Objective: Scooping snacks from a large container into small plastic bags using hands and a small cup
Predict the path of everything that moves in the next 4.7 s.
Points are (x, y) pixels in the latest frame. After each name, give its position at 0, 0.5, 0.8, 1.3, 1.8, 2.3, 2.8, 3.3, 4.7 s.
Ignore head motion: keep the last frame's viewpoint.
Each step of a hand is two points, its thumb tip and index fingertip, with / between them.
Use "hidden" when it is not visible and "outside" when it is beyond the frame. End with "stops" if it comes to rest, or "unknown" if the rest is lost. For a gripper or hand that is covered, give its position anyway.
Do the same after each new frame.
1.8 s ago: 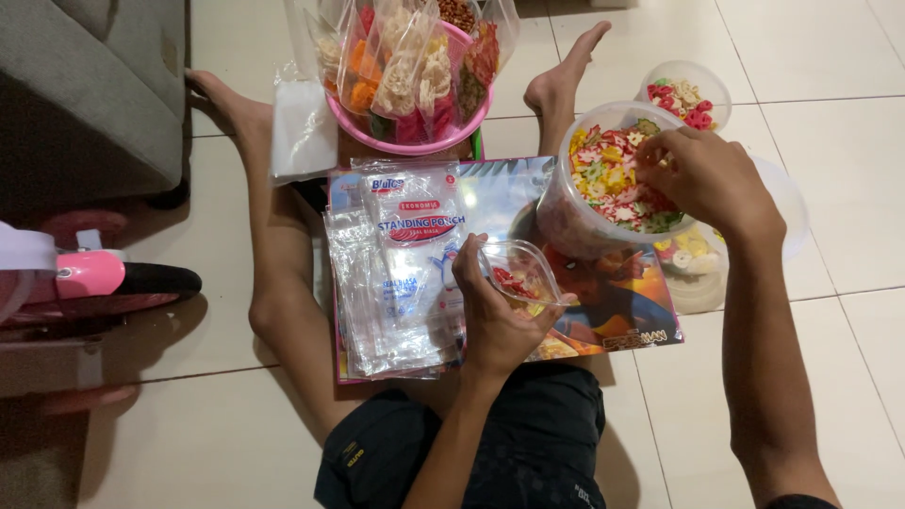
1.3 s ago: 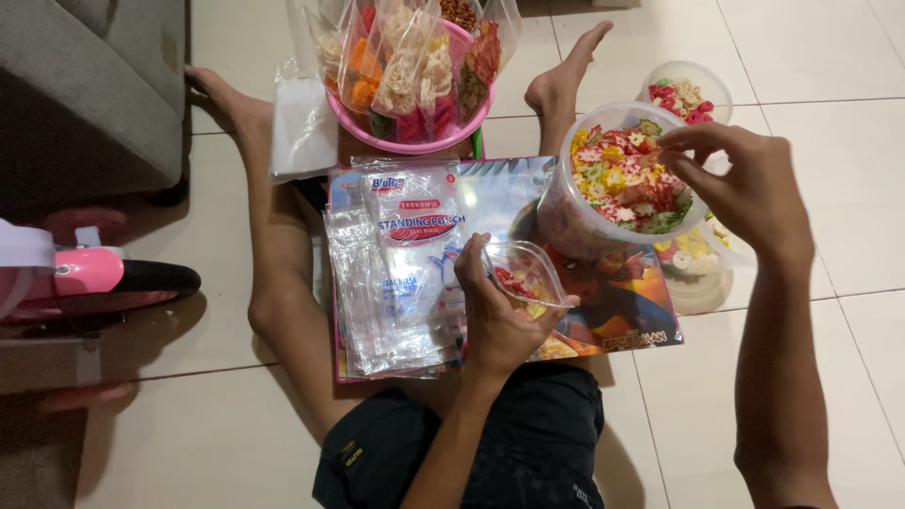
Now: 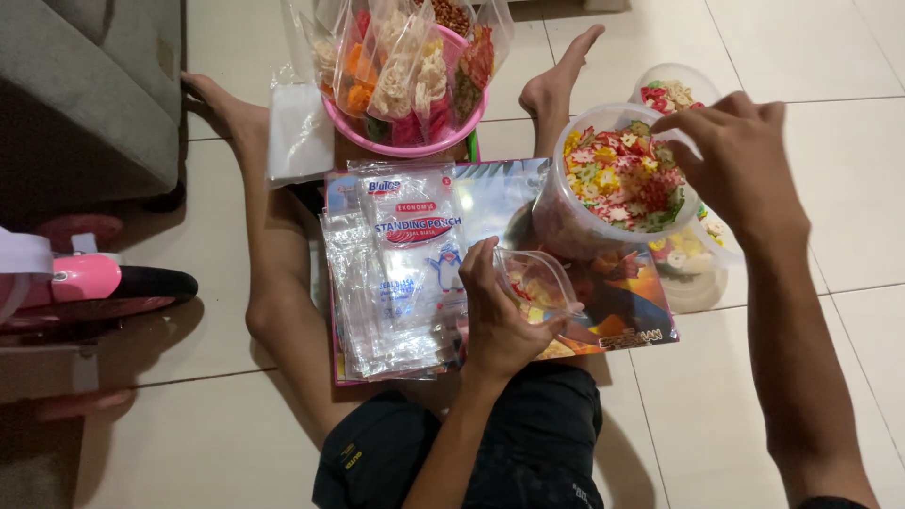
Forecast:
clear zip pouch with colorful snacks: (533, 288) (528, 286) (527, 286) (530, 284) (510, 282) (514, 281) (516, 277) (514, 278) (524, 280)
left hand: (577, 311)/(489, 245) (577, 307)/(484, 246) (577, 307)/(484, 243) (575, 305)/(485, 241) (548, 291)/(473, 247) (565, 301)/(470, 247) (566, 296)/(469, 243) (567, 297)/(471, 243) (521, 296)/(502, 246)
right hand: (663, 151)/(657, 132) (676, 149)/(644, 133) (661, 143)/(660, 131) (645, 161)/(649, 154) (517, 262)/(513, 257) (538, 263)/(534, 251) (621, 193)/(631, 182) (639, 193)/(642, 188) (523, 235)/(528, 225)

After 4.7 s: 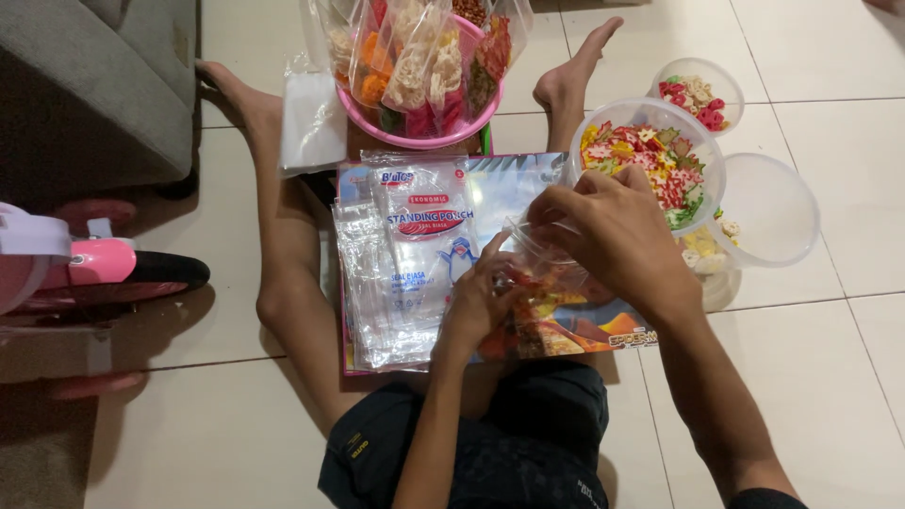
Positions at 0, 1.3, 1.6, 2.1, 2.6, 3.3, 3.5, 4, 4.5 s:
clear zip pouch with colorful snacks: (534, 276) (562, 282) (562, 281) (564, 280) (565, 275) (560, 282) (560, 283) (568, 278) (568, 278)
left hand: (530, 291)/(513, 240) (514, 277)/(524, 287) (516, 278)/(526, 289) (519, 278)/(527, 291) (511, 277)/(523, 263) (516, 277)/(515, 283) (512, 280)/(519, 264) (517, 280)/(528, 284) (520, 276)/(534, 283)
right hand: (535, 229)/(541, 219) (668, 174)/(667, 170) (667, 176)/(669, 157) (645, 164)/(644, 141) (666, 166)/(664, 155) (604, 261)/(601, 253) (608, 258)/(608, 258) (634, 169)/(633, 146) (608, 156)/(610, 140)

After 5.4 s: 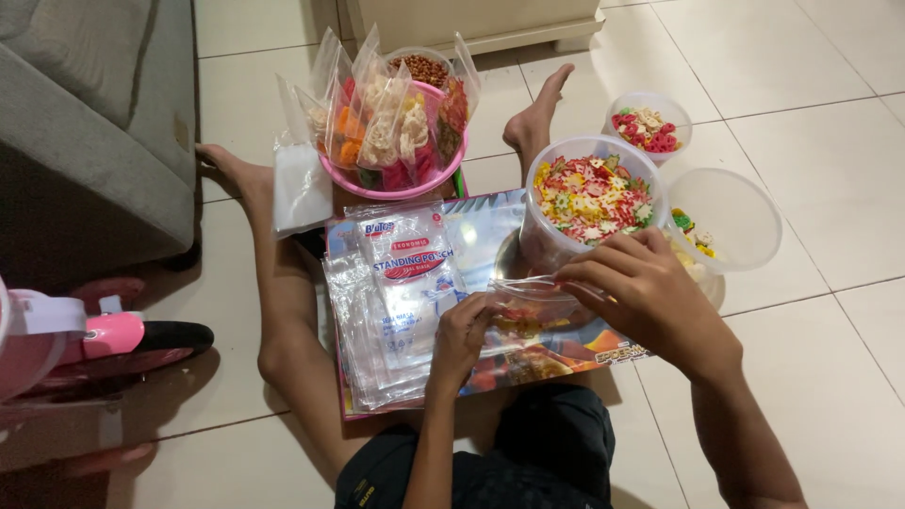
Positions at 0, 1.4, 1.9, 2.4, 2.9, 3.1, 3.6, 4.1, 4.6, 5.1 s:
left hand: (493, 305)/(507, 318) (493, 306)/(506, 315) (489, 307)/(507, 296) (490, 306)/(506, 295) (496, 307)/(502, 314) (490, 307)/(507, 297) (490, 306)/(508, 295) (493, 305)/(507, 294) (494, 306)/(506, 293) (492, 304)/(506, 312)
right hand: (564, 283)/(565, 280) (601, 192)/(599, 179) (572, 278)/(574, 272) (556, 297)/(555, 289) (633, 206)/(634, 193) (623, 212)/(627, 197) (632, 209)/(626, 202) (626, 195)/(631, 180) (596, 265)/(598, 241) (561, 278)/(552, 264)

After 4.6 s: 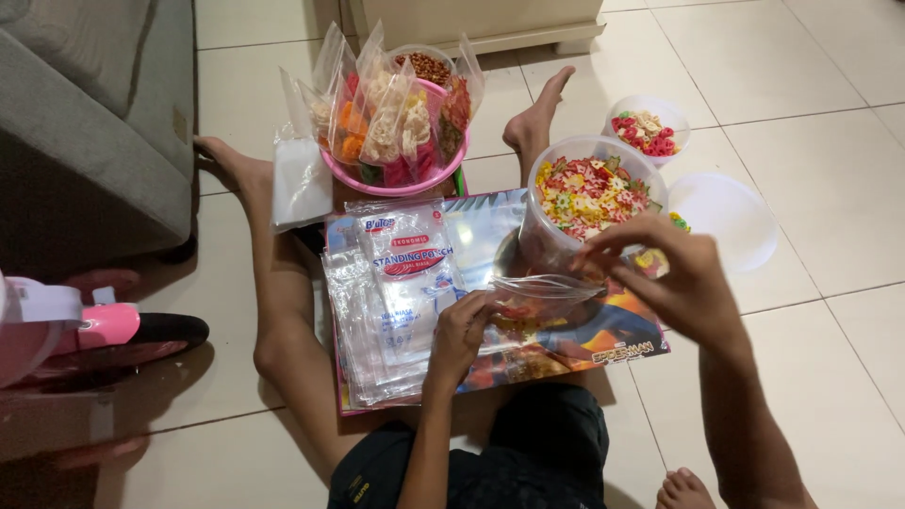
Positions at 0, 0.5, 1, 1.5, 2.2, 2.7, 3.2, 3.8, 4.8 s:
left hand: (494, 304)/(505, 292) (492, 303)/(505, 311) (492, 304)/(505, 313) (490, 303)/(505, 311) (489, 305)/(505, 313) (494, 305)/(507, 297) (494, 304)/(506, 297) (493, 305)/(503, 303) (493, 304)/(501, 306)
right hand: (597, 265)/(600, 241) (562, 277)/(554, 263) (563, 282)/(554, 265) (563, 284)/(553, 271) (581, 281)/(563, 276) (632, 202)/(632, 185) (615, 204)/(622, 184) (629, 198)/(633, 178) (576, 285)/(575, 280)

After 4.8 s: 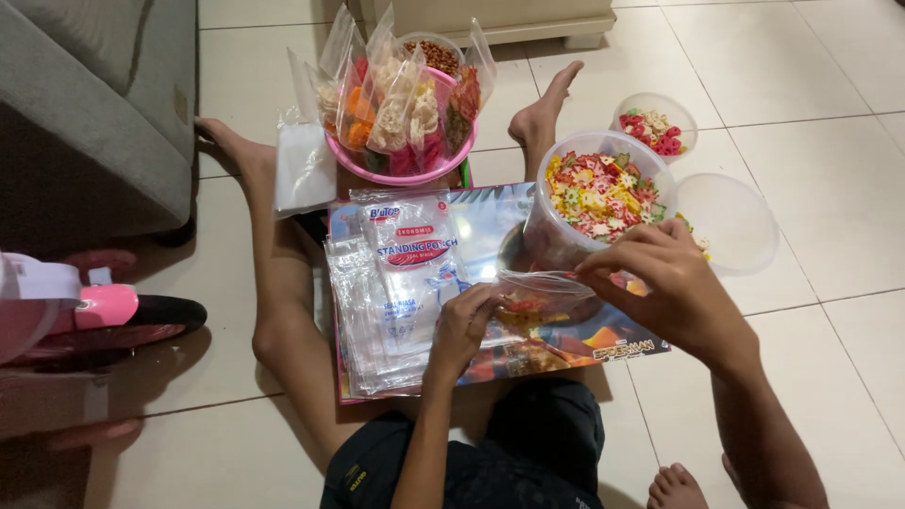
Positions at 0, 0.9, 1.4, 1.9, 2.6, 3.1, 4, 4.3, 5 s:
right hand: (587, 281)/(587, 275) (643, 204)/(647, 187) (607, 194)/(608, 178) (616, 235)/(619, 222) (584, 283)/(580, 270) (610, 209)/(616, 200) (587, 289)/(580, 270) (580, 289)/(571, 279) (608, 197)/(605, 175)

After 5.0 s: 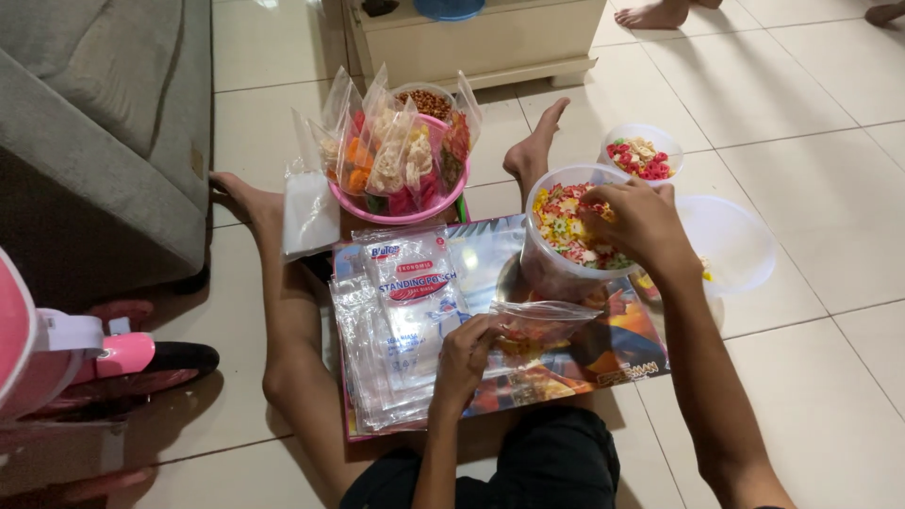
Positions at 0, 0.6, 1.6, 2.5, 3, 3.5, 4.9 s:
left hand: (497, 326)/(508, 338) (495, 325)/(507, 338) (496, 326)/(507, 338) (507, 333)/(488, 293) (555, 354)/(494, 288) (545, 344)/(530, 321) (541, 346)/(523, 310)
right hand: (593, 224)/(588, 203) (597, 214)/(591, 205) (572, 310)/(561, 303) (566, 326)/(547, 294) (543, 335)/(562, 268) (534, 346)/(556, 276) (610, 244)/(614, 241)

